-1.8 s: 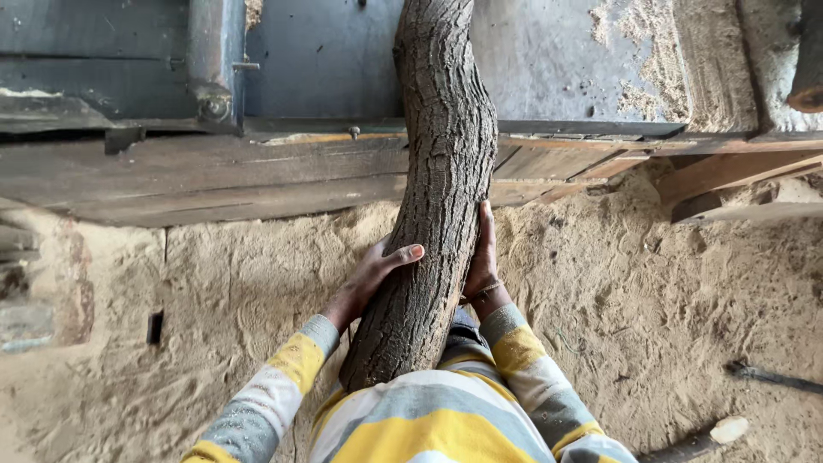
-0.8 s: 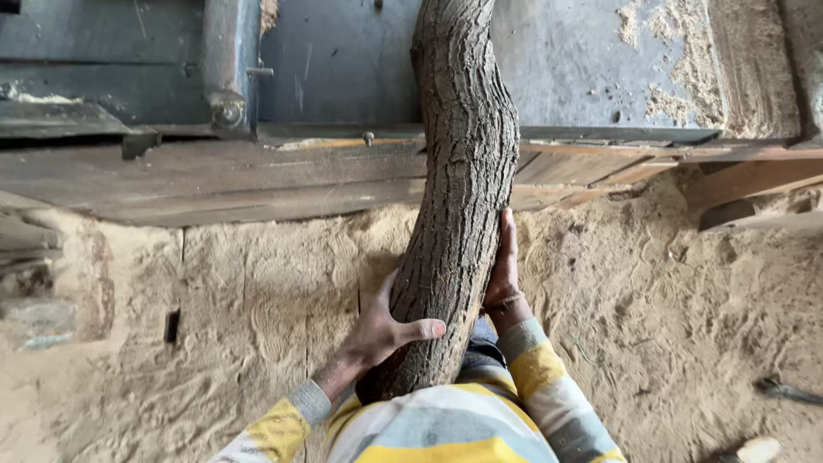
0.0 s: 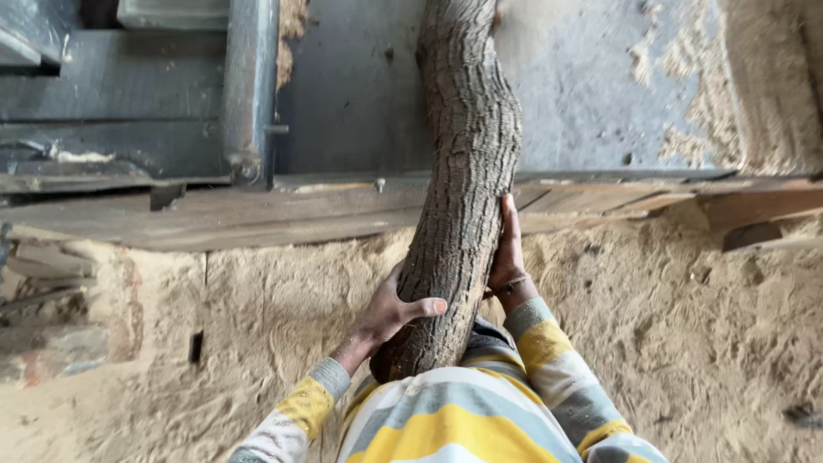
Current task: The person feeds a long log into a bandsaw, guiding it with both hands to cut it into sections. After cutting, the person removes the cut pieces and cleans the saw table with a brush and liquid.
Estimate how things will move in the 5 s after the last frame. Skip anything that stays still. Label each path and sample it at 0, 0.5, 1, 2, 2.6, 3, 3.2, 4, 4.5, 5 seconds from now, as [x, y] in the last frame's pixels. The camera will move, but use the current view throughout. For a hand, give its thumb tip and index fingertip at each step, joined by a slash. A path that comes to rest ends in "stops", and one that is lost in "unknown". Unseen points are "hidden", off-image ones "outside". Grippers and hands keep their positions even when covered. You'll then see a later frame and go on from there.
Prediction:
curved rough-barked log: [472, 167] [481, 168] [573, 199] [596, 142] [606, 100] [599, 68] [588, 57] [579, 74] [573, 178] [557, 131]
left hand: [437, 310]/[418, 260] [484, 306]/[456, 253] [648, 349]/[569, 287] [692, 263]/[605, 229] [689, 202]/[610, 180] [677, 168]/[597, 151] [660, 146]/[585, 134] [621, 154]/[534, 157] [671, 310]/[571, 273] [634, 211]/[553, 191]
right hand: [511, 199]/[471, 196] [531, 225]/[486, 231] [640, 253]/[590, 256] [668, 186]/[627, 195] [675, 139]/[625, 156] [663, 109]/[618, 127] [651, 94]/[607, 113] [631, 114]/[584, 130] [622, 271]/[587, 272] [617, 201]/[590, 206]

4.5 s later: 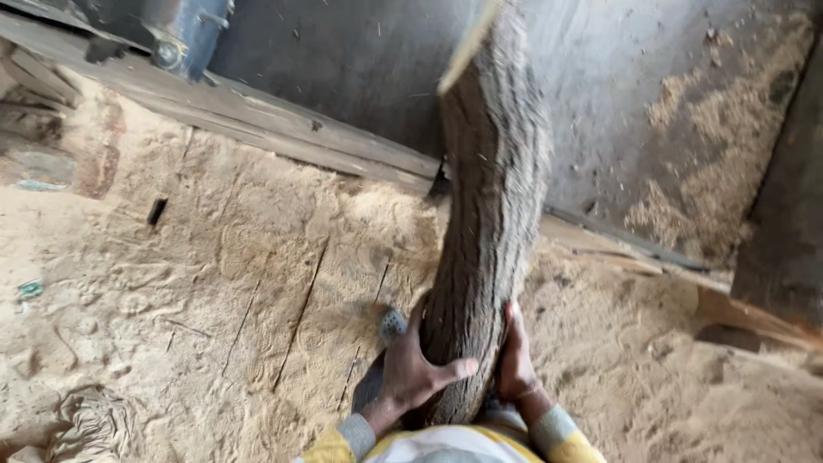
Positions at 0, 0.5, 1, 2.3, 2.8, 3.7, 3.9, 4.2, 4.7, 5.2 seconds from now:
curved rough-barked log: [495, 193] [486, 133] [512, 108] [528, 40] [547, 41] [559, 14] [539, 61] [477, 140] [469, 89] [484, 72]
left hand: [476, 363]/[432, 285] [507, 250]/[456, 196] [536, 212]/[481, 169] [544, 123]/[485, 99] [531, 190]/[493, 113] [535, 149]/[506, 73] [510, 204]/[471, 122] [433, 301]/[406, 215] [440, 238]/[408, 157] [461, 212]/[431, 130]
right hand: [512, 309]/[490, 296] [520, 234]/[504, 229] [521, 233]/[516, 215] [534, 138]/[533, 131] [516, 124]/[591, 108] [531, 76]/[564, 62] [496, 136]/[550, 119] [412, 244]/[497, 223] [418, 186]/[481, 171] [445, 151]/[488, 130]

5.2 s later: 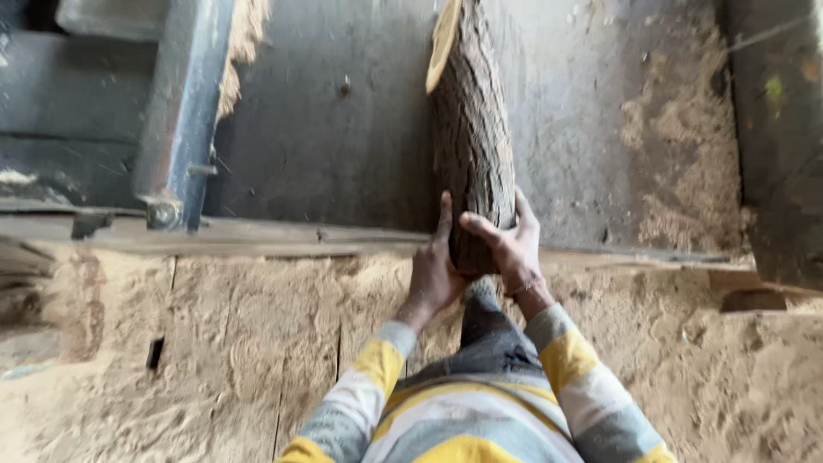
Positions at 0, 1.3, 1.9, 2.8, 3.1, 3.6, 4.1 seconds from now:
curved rough-barked log: [472, 129] [466, 90] [468, 53] [463, 55] [450, 58] hidden hidden
left hand: [488, 263]/[436, 196] [453, 171]/[430, 152] [448, 99]/[429, 86] [418, 134]/[419, 121] [440, 191]/[437, 174] [478, 226]/[467, 192] [647, 295]/[641, 293]
right hand: [464, 217]/[492, 180] [506, 165]/[512, 158] [503, 98]/[504, 93] [504, 58]/[491, 60] [492, 66]/[475, 74] [587, 210]/[572, 207] outside

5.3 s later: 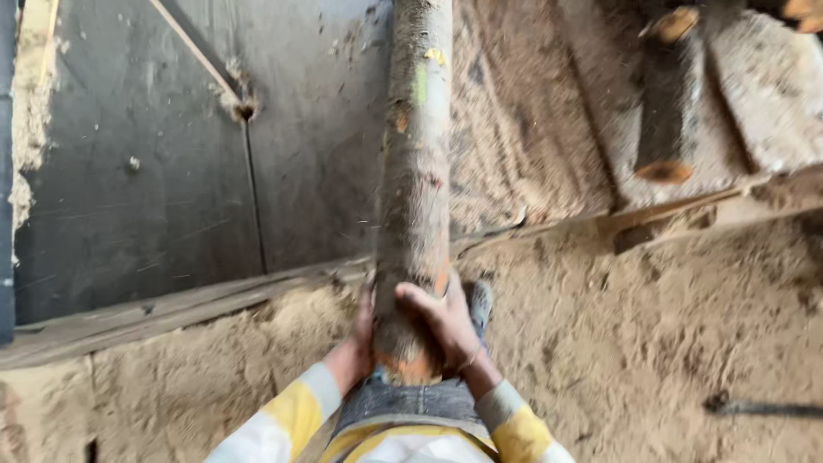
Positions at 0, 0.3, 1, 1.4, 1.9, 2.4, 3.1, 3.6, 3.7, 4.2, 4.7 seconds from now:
long smooth log with paint marks: [417, 148] [388, 223] [469, 201] [428, 229] [166, 457] outside outside outside outside outside outside
left hand: [370, 277]/[412, 283] [335, 373]/[345, 373] [435, 341]/[473, 346] [420, 362]/[477, 368] outside outside outside outside outside outside outside
right hand: [405, 291]/[420, 265] [433, 302]/[403, 301] [538, 288]/[499, 299] [495, 272]/[462, 277] outside/[263, 412] outside outside outside outside outside outside

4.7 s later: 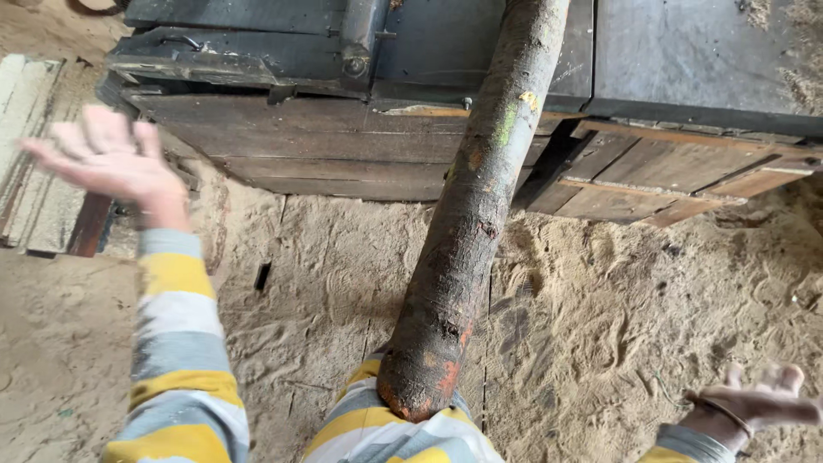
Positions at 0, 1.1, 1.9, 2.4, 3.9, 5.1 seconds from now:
long smooth log with paint marks: [489, 161] [536, 219] [575, 335] [568, 236] [512, 109] [532, 31]
left hand: [23, 139]/[106, 144] [498, 337]/[495, 315] outside/[523, 447] [519, 341]/[510, 330] [423, 212]/[430, 232] [445, 141]/[457, 172]
right hand: outside/[812, 362] [548, 387]/[514, 369] outside/[519, 459] [526, 400]/[513, 363] [432, 247]/[470, 226] [471, 151]/[500, 145]

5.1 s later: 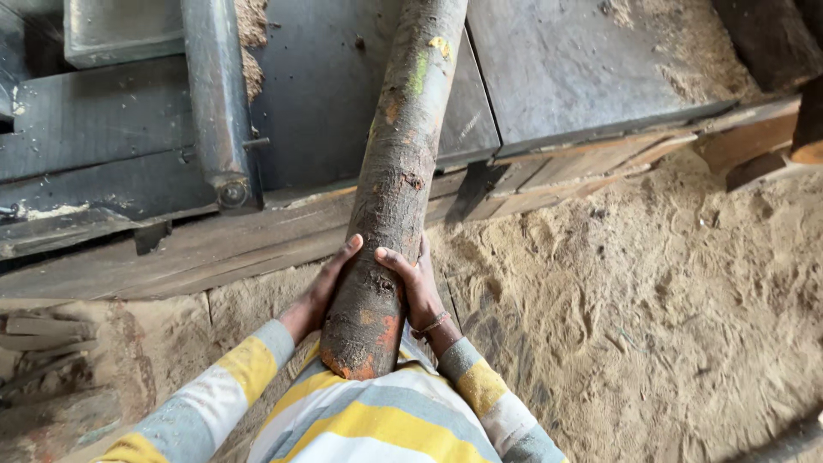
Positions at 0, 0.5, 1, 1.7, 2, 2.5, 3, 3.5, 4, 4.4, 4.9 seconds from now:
long smooth log with paint marks: [409, 122] [407, 102] [445, 121] [551, 159] [552, 158] [537, 136] [529, 96] [537, 60] [512, 43] [544, 30] [540, 38]
left hand: [355, 244]/[375, 256] [361, 213]/[396, 232] [444, 242]/[474, 250] [693, 267]/[596, 268] [696, 254]/[609, 250] [663, 229]/[584, 226] [645, 178]/[568, 186] [619, 132]/[581, 149] [577, 112]/[514, 143] [587, 122]/[533, 144] [581, 108]/[545, 120]
right hand: [384, 255]/[410, 224] [422, 239]/[416, 240] [501, 259]/[469, 274] [684, 251]/[654, 279] [682, 246]/[649, 276] [661, 218]/[632, 245] [648, 170]/[621, 189] [641, 177]/[632, 126] [590, 144]/[584, 95] [612, 102]/[603, 62] [580, 136]/[588, 88]

